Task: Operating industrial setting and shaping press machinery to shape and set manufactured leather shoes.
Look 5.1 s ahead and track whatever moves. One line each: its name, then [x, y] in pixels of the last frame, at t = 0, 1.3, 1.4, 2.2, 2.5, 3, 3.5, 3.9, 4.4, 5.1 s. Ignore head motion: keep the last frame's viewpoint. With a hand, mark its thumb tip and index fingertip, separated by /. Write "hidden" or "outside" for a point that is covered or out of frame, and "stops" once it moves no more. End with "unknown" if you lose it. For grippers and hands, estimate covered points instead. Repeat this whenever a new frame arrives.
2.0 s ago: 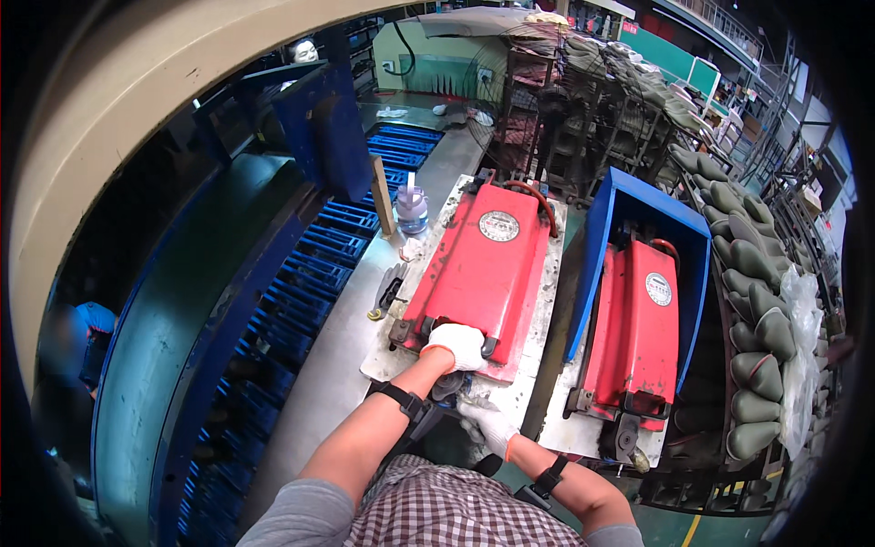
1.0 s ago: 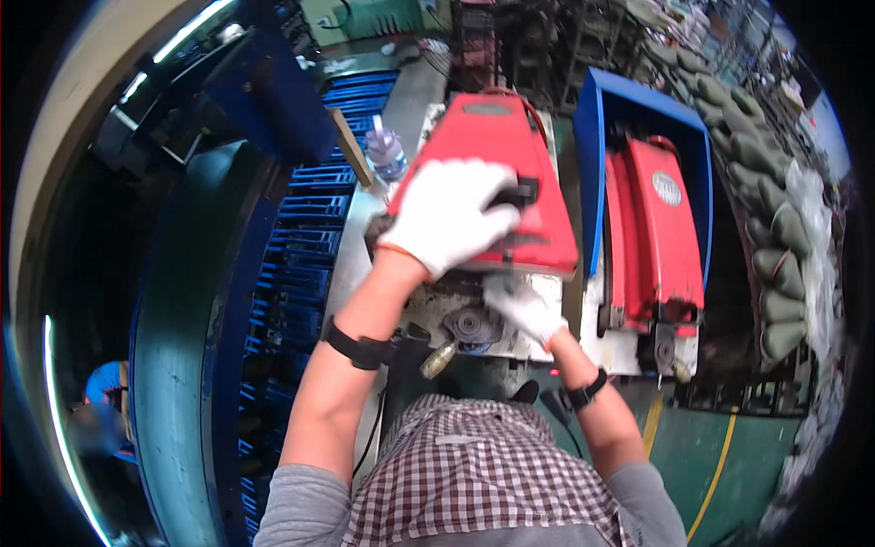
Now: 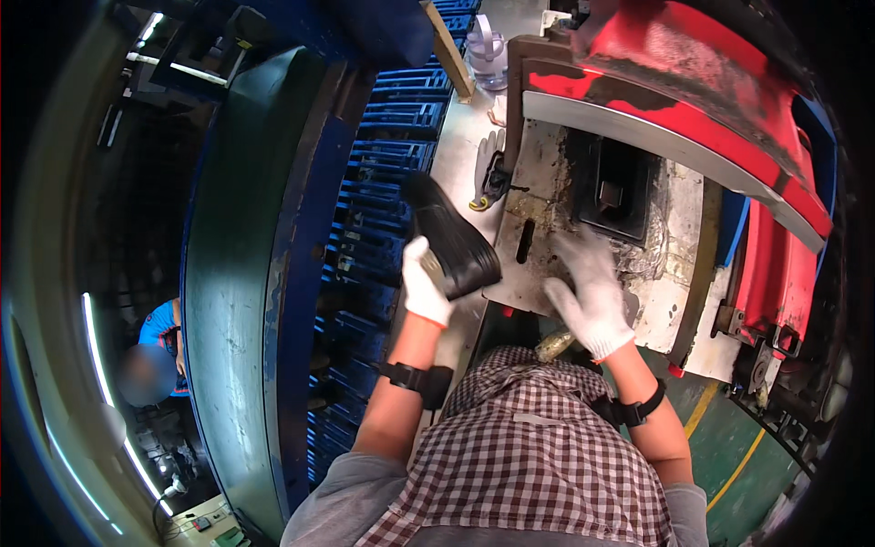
red press lid with black handle: [684, 103] [684, 103] [684, 103] [684, 103] [696, 107] [643, 139] [618, 147] [621, 152] stops
red press lid with black handle: [779, 273] [779, 273] [779, 273] [779, 273] [779, 273] [779, 273] [779, 273] [779, 273] [779, 273] [816, 217]
brass-handled locking lever: [554, 346] [554, 346] [554, 346] [554, 346] [554, 346] [554, 346] [564, 353] [633, 350] stops
brass-handled locking lever: [760, 394] [760, 394] [760, 394] [760, 394] [760, 394] [760, 394] [760, 394] [760, 394] [741, 394] hidden
black leather shoe on last: [448, 239] [362, 177] stops
black leather shoe on last: hidden [346, 301] [355, 295] [611, 178] [612, 168] hidden hidden hidden hidden hidden
left hand: [421, 235]/[447, 220] [327, 292]/[339, 294] [347, 297]/[356, 293] [453, 169]/[363, 72] unknown
right hand: [551, 288]/[556, 242] [583, 292]/[581, 277] [582, 289]/[580, 277] [602, 173]/[644, 141] [586, 179]/[626, 144] [602, 362]/[598, 357] [562, 331]/[539, 331] [699, 359]/[694, 349] [745, 394]/[739, 396] [754, 281]/[784, 264]

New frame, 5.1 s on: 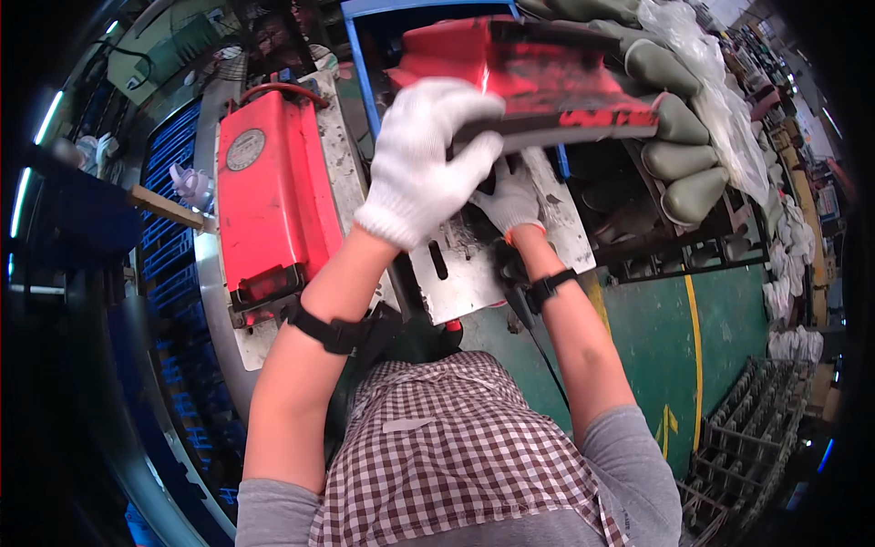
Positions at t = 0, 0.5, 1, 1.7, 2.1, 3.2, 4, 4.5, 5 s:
red press lid with black handle: [526, 82] [516, 24] [516, 24] [516, 24] [516, 24] [516, 24] [516, 24] [449, 17] [546, 97]
brass-handled locking lever: [336, 346] [336, 346] [330, 330] [359, 331] [350, 335] hidden [351, 334] stops
black leather shoe on last: hidden [455, 181] [223, 345] [187, 371] [194, 369] hidden hidden hidden hidden
black leather shoe on last: hidden hidden hidden hidden hidden [231, 328] [472, 139] [471, 144] [489, 184]
left hand: [481, 141]/[488, 108] [355, 193]/[339, 164] [216, 366]/[220, 350] [179, 366]/[185, 370] [214, 462]/[223, 466] [248, 399]/[244, 348] [353, 67]/[296, 13] outside [550, 75]/[560, 16]
right hand: [477, 194]/[504, 152] [499, 206]/[461, 207] [337, 338]/[315, 308] [356, 339]/[337, 317] [352, 340]/[333, 320] [304, 387]/[273, 311] [466, 189]/[475, 148] [472, 190]/[479, 147] [538, 209]/[555, 193]

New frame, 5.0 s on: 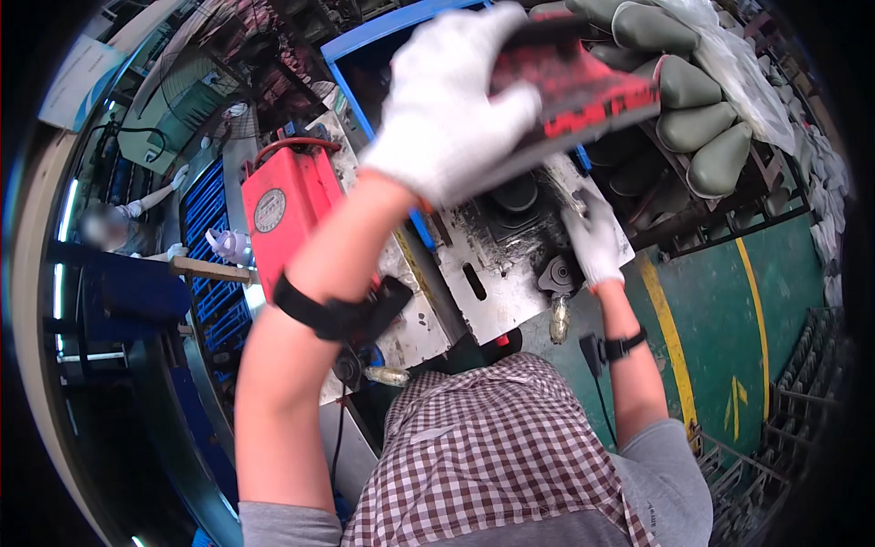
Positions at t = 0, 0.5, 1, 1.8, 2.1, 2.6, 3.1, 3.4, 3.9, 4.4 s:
red press lid with black handle: [290, 219] [290, 219] [290, 219] [280, 258] [255, 281] [240, 290] [233, 308] [234, 311] [229, 304] [232, 294]
red press lid with black handle: [554, 89] [486, 158] [490, 157] [482, 153] stops
brass-handled locking lever: [387, 375] hidden hidden [378, 370] [372, 371] [371, 376] [361, 371] [360, 378] [366, 371] [379, 371]
brass-handled locking lever: [559, 321] [561, 322] [613, 269] [604, 279] stops
left hand: [528, 87]/[519, 18] [527, 267]/[551, 240] [510, 283]/[536, 258] [365, 332]/[345, 327] [366, 335]/[348, 329] stops
right hand: [567, 212]/[582, 191] [574, 313]/[548, 315] [618, 261]/[614, 252] [370, 379]/[385, 374] [373, 381]/[387, 374] [379, 375]/[391, 362] [385, 368]/[397, 361] [386, 369]/[395, 364] [386, 369]/[397, 363] [398, 380]/[414, 367]

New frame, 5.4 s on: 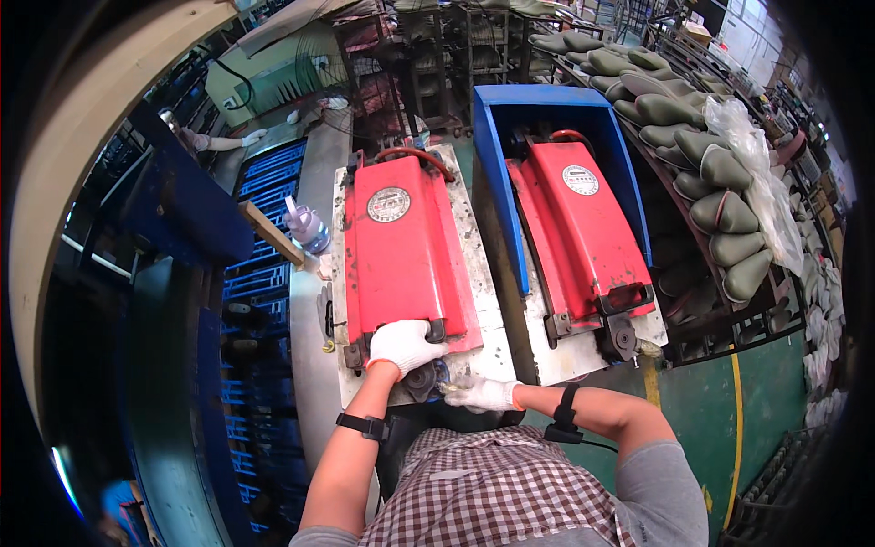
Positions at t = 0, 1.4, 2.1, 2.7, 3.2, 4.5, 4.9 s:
red press lid with black handle: [401, 253] [408, 257] [403, 246] [422, 206] [410, 230] stops
brass-handled locking lever: [455, 388] [445, 402] [404, 416] stops
black leather shoe on last: hidden hidden hidden hidden [303, 355] [251, 370] [251, 370]
left hand: [449, 350]/[425, 342] [460, 346]/[434, 342] [440, 339]/[426, 331] [366, 277]/[353, 229] [300, 372]/[332, 352] [254, 487]/[267, 486] [273, 492]/[282, 483]
right hand: [443, 400]/[453, 406] [435, 411]/[439, 407] [412, 426]/[421, 425] [400, 304]/[414, 260] [354, 372]/[352, 354] [415, 371]/[409, 360] [410, 372]/[409, 362]

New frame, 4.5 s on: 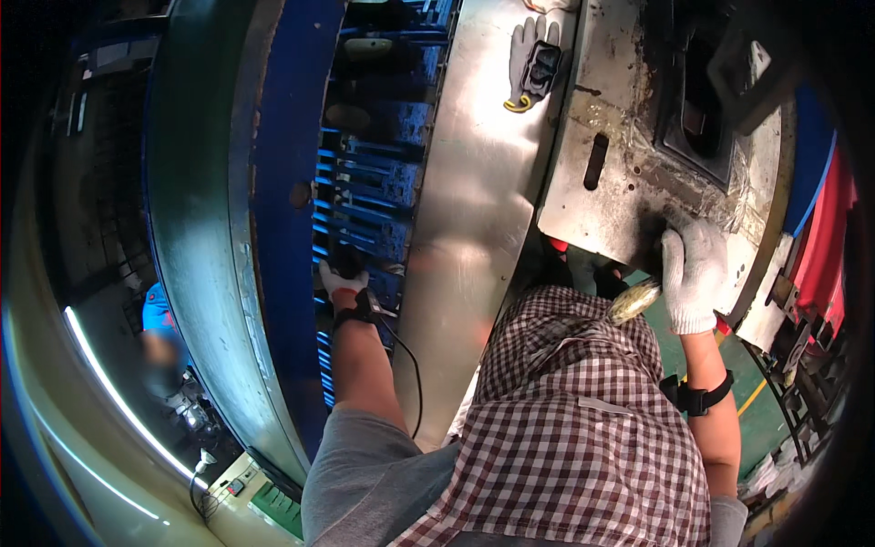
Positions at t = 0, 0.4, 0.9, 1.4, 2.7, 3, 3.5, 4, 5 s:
red press lid with black handle: [772, 68] [772, 68] [772, 68] [772, 68] [776, 114] [739, 87] [793, 122] [812, 137] [734, 81]
brass-handled locking lever: [634, 301] [634, 301] [634, 301] [634, 301] [634, 301] [634, 301] [634, 301] [634, 301] [658, 323]
black leather shoe on last: [346, 260] [357, 273] [660, 125] [724, 133] hidden hidden hidden hidden hidden
left hand: [319, 259]/[335, 257] [345, 280]/[360, 264] [586, 168]/[604, 142] [700, 168]/[678, 101] [787, 245]/[765, 218] [726, 237]/[709, 205] [844, 219]/[829, 177] unknown
right hand: [671, 234]/[671, 213] [666, 232]/[671, 216] [680, 202]/[698, 128] [741, 143]/[751, 112] [629, 299]/[620, 281] [622, 315]/[614, 294] [688, 198]/[696, 175] [680, 107]/[684, 80] [633, 273]/[607, 271]

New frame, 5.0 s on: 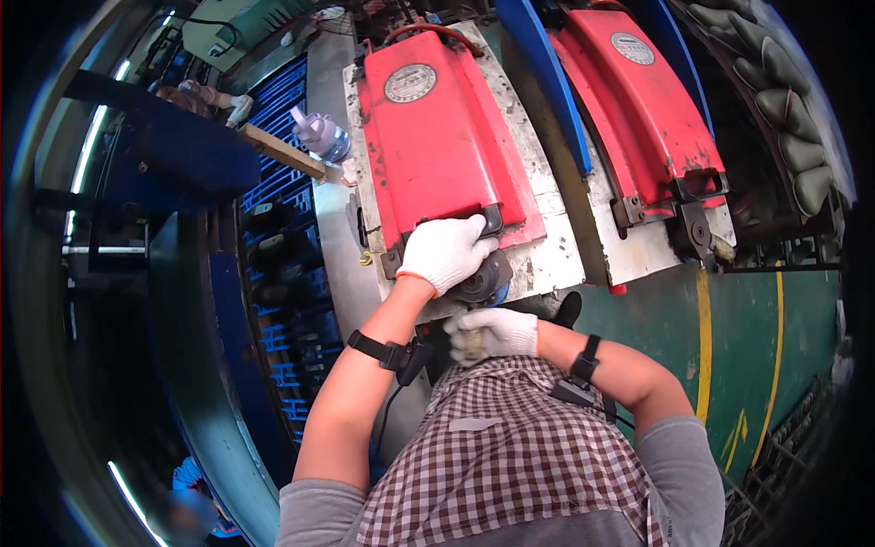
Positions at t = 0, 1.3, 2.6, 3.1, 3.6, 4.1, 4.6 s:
red press lid with black handle: [640, 109] [677, 88] [579, 4] hidden hidden hidden hidden
brass-handled locking lever: [472, 335] [546, 284] stops
brass-handled locking lever: [720, 252] [691, 274] [686, 267] stops
black leather shoe on last: hidden hidden [353, 322] [303, 344] [291, 316] stops
left hand: [492, 242]/[472, 238] [702, 211]/[721, 182] [350, 346]/[349, 323] [294, 339]/[301, 341] [317, 386]/[315, 403] [314, 440]/[324, 431] [335, 444]/[334, 429]
right hand: [465, 318]/[452, 330] [694, 251]/[698, 247] [486, 299]/[462, 273] [512, 295]/[488, 278] [528, 290]/[504, 265] [538, 286]/[513, 262] [508, 289]/[494, 264]

